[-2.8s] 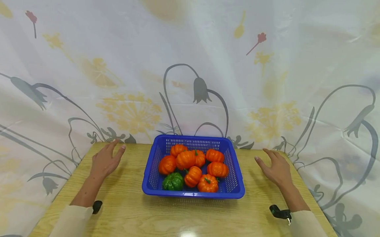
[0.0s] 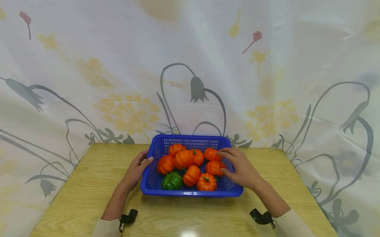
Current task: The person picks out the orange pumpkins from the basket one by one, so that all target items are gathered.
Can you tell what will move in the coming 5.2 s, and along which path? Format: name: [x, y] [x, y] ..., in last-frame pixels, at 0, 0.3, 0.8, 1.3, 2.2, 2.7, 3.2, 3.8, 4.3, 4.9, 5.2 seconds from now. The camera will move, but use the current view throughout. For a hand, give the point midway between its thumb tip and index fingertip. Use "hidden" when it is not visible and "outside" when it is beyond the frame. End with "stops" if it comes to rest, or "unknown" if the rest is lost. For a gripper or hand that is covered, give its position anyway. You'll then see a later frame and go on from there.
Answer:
small orange pumpkin: [216, 168] [216, 168] [215, 168] [214, 168] [217, 163] [221, 159] [229, 156] [242, 152] [246, 152] [242, 153] [241, 154]
right hand: [221, 161] [218, 161] [214, 167] [215, 169] [218, 164] [223, 158] [235, 154] [249, 150] stops

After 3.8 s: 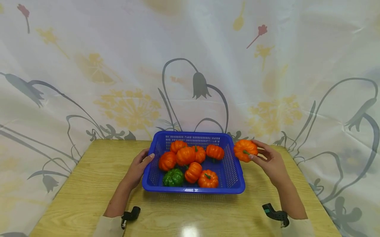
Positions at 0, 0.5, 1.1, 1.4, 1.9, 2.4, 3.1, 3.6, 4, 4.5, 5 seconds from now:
right hand: [252, 148] [255, 147] [252, 147] [251, 147] [252, 149] [255, 149] [245, 148] [226, 156] [213, 163] [207, 171] [206, 176]

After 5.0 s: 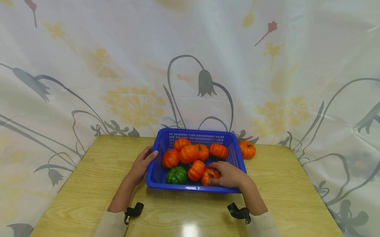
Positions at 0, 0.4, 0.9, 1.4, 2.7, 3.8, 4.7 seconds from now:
small orange pumpkin: [211, 178] [211, 178] [213, 175] [218, 167] [246, 145] [268, 147] [267, 153]
right hand: [210, 175] [211, 176] [211, 174] [218, 164] [250, 142] [274, 144] [274, 152]

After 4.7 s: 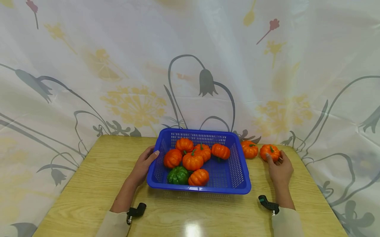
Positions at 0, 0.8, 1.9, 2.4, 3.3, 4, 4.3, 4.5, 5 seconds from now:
right hand: [277, 151] [274, 152] [263, 143] [240, 143] [205, 163] [201, 174] [202, 174] [202, 174] [206, 173]

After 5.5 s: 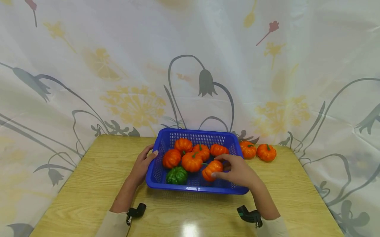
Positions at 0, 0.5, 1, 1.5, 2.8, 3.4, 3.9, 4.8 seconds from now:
small orange pumpkin: [213, 171] [228, 156] [243, 150] [257, 146] [288, 155] [288, 160] [286, 157] [284, 154]
right hand: [215, 167] [233, 154] [248, 148] [262, 146] [294, 155] [293, 161] stops

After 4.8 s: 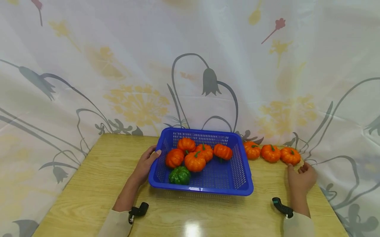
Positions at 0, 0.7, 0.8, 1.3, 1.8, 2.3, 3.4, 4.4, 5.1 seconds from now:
small orange pumpkin: [195, 162] [195, 162] [195, 162] [195, 162] [195, 162] [195, 162] [195, 162] [197, 160] [206, 160]
right hand: [299, 163] [286, 150] [281, 147] [262, 142] [240, 144] [216, 151] [198, 158] [199, 158] [209, 160]

